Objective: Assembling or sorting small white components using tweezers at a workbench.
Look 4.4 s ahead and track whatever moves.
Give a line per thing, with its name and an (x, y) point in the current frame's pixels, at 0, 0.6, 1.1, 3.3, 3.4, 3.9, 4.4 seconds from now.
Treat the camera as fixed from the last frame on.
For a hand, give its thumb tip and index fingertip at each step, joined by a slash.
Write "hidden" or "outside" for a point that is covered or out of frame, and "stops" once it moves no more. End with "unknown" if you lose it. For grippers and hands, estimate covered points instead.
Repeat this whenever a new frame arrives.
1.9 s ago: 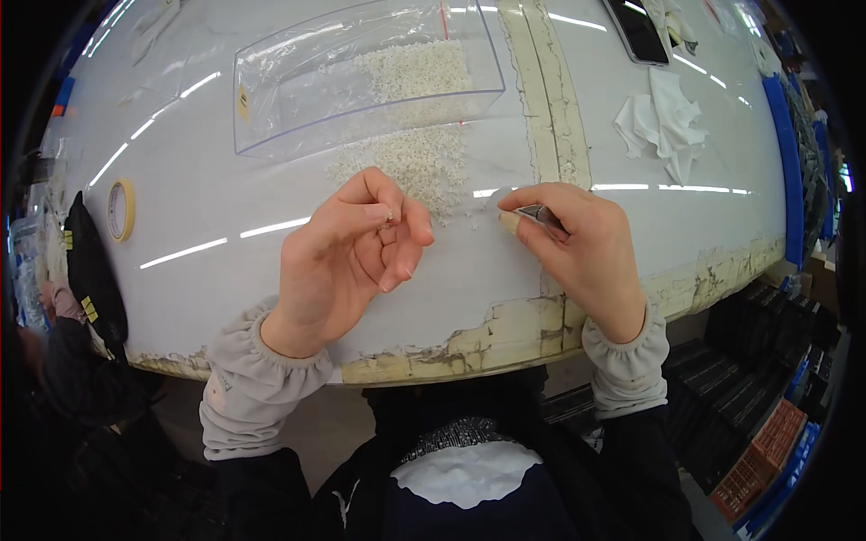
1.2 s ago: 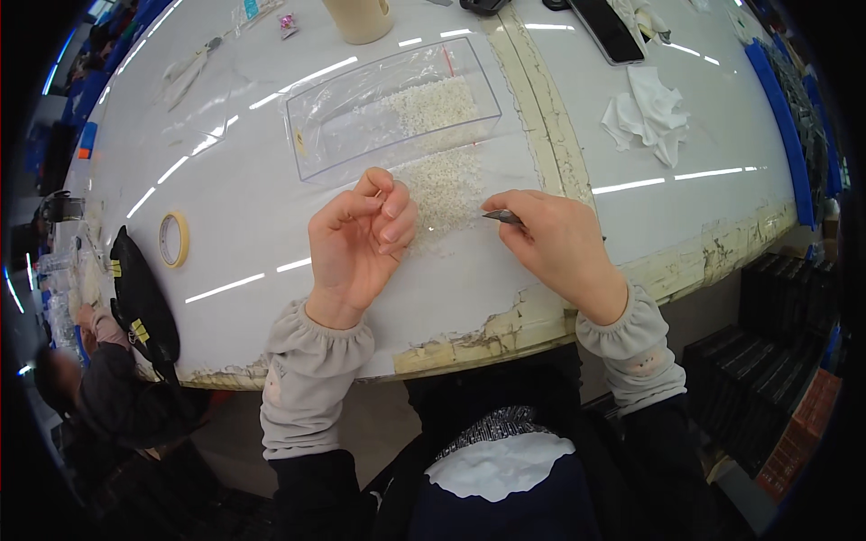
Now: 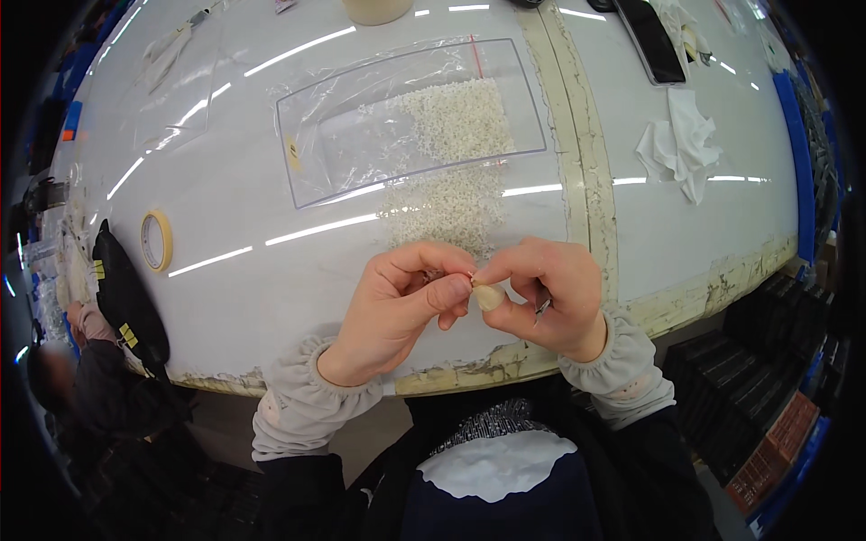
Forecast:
dark metal tweezers: (543, 307) (508, 287) (486, 280) (479, 284) stops
right hand: (479, 294)/(481, 277) (473, 289)/(489, 272) (474, 292)/(504, 276) (475, 288)/(500, 276) stops

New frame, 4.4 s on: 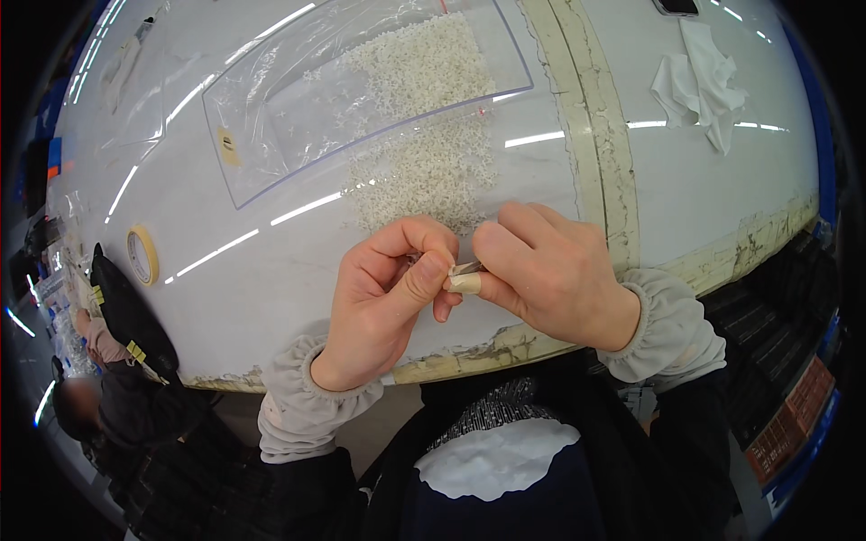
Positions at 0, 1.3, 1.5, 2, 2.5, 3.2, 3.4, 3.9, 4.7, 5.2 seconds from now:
dark metal tweezers: (468, 268) (475, 250) (474, 250) (473, 249) (472, 249) (515, 201) (514, 184) (518, 241) (541, 270) (534, 264)
small metal piece with white beads: (449, 270) (457, 257) (457, 258) (457, 257) (458, 256) (445, 240) (410, 227) (427, 233) (455, 242) (456, 241)
right hand: (462, 272)/(492, 256) (465, 260)/(481, 239) (467, 259)/(489, 245) unknown

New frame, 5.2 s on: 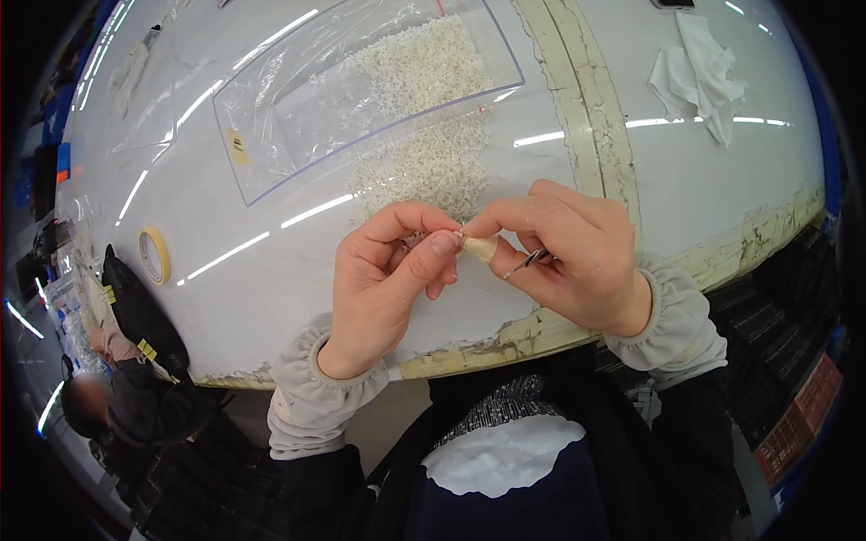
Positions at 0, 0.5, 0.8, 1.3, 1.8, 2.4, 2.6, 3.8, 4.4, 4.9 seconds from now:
dark metal tweezers: (534, 257) (534, 270) (539, 269) (529, 269) (539, 274) (484, 247) (481, 254) (479, 257) (477, 257) (487, 258)
small metal piece with white beads: (459, 235) (455, 240) (459, 247) (453, 241) (463, 245) (462, 254) (461, 260) (460, 262) (460, 261) (456, 254)
left hand: (444, 240)/(457, 226) (444, 241)/(455, 224) (448, 246)/(456, 231) (451, 246)/(455, 235) (457, 255)/(458, 238) (450, 253)/(457, 248) (449, 256)/(454, 253) (453, 260)/(456, 260) (453, 257)/(457, 261) (448, 250)/(456, 250)
right hand: (501, 244)/(484, 233) (503, 246)/(471, 227) (503, 252)/(471, 234) (500, 247)/(477, 236) (503, 248)/(482, 241) (471, 260)/(501, 241) (474, 264)/(508, 249) (474, 268)/(503, 252) (478, 265)/(502, 249) (483, 261)/(493, 249)

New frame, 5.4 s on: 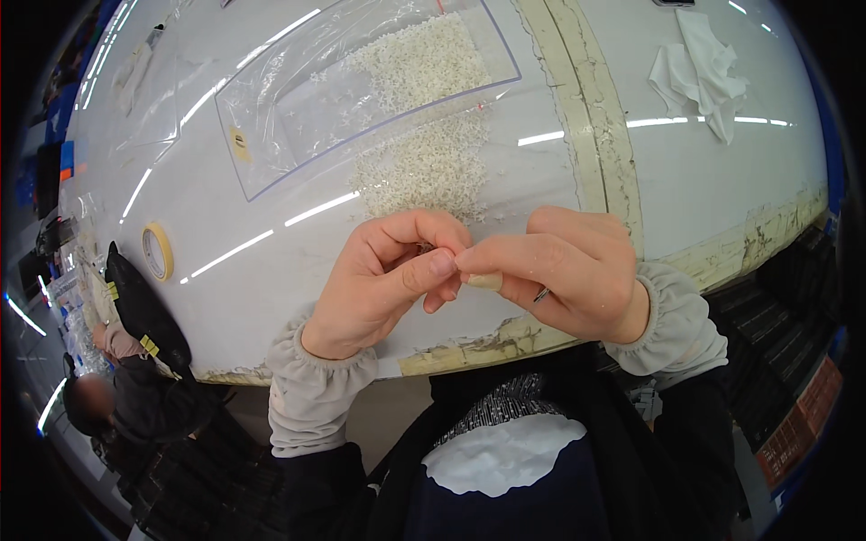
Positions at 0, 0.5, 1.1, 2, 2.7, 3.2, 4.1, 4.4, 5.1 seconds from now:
dark metal tweezers: (541, 295) (493, 234) (481, 239) (483, 237) (484, 237) (481, 238) (492, 291) (493, 271) (556, 290)
small metal piece with white beads: (455, 260) (463, 244) (464, 240) (466, 239) (466, 239) (442, 230) (399, 214) (415, 219) (482, 250)
left hand: (451, 261)/(462, 254) (455, 245)/(462, 234) (451, 241)/(462, 230) stops
right hand: (487, 266)/(473, 257) (477, 245)/(489, 229) (475, 245)/(500, 238) (476, 244)/(505, 238) (476, 242)/(506, 237) (473, 245)/(504, 239) (524, 284)/(501, 276) (521, 254)/(502, 250) (508, 246)/(491, 249)

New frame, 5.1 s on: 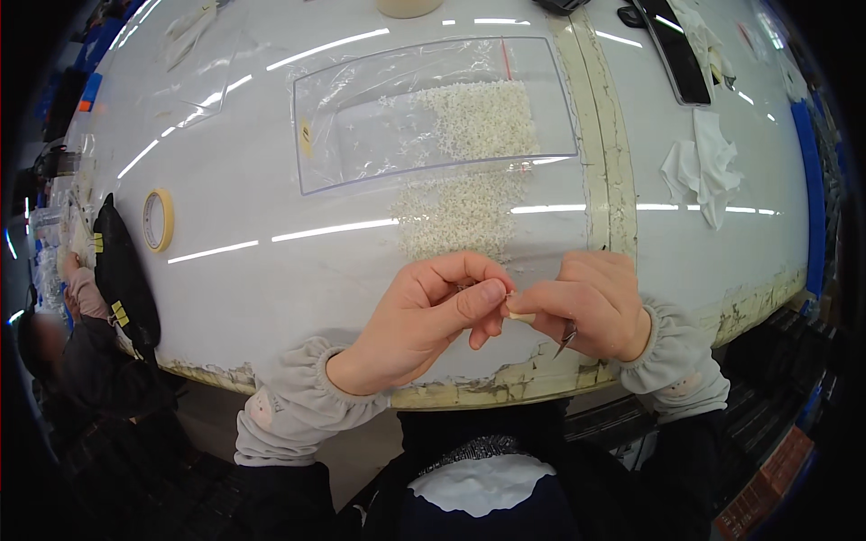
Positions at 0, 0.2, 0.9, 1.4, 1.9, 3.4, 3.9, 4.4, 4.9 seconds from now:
dark metal tweezers: (567, 335) (559, 325) (547, 345) (513, 296) (509, 300) (508, 302) (556, 327) (567, 323) (548, 340)
right hand: (528, 294)/(519, 293) (524, 295)/(511, 295) (518, 302)/(520, 297) (500, 301)/(527, 291) (500, 303)/(530, 295) (502, 302)/(532, 295) (520, 291)/(517, 279) (530, 293)/(516, 278) (532, 293)/(514, 279)

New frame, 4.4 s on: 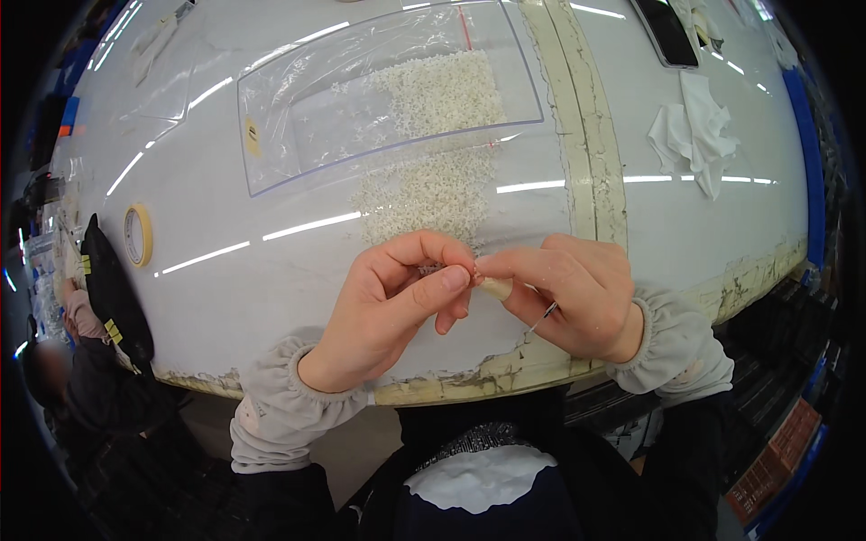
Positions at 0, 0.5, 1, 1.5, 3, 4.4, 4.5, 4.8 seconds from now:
dark metal tweezers: (549, 311) (530, 331) (517, 318) (496, 266) (488, 275) (500, 268) stops
small metal piece with white beads: (474, 276) (474, 276) (471, 264) (475, 273) (472, 278) (421, 246) stops
left hand: (463, 275)/(474, 264) (466, 283)/(477, 263) (460, 270)/(466, 259) (465, 271)/(469, 263) (458, 279)/(467, 273) (414, 244)/(423, 231) (411, 243)/(421, 232) (401, 237)/(415, 237)
right hand: (508, 279)/(487, 264) (510, 279)/(486, 266) (512, 271)/(494, 255) (486, 275)/(506, 254) (491, 284)/(514, 274) (514, 271)/(496, 248) (514, 271)/(496, 250) (511, 264)/(495, 247)

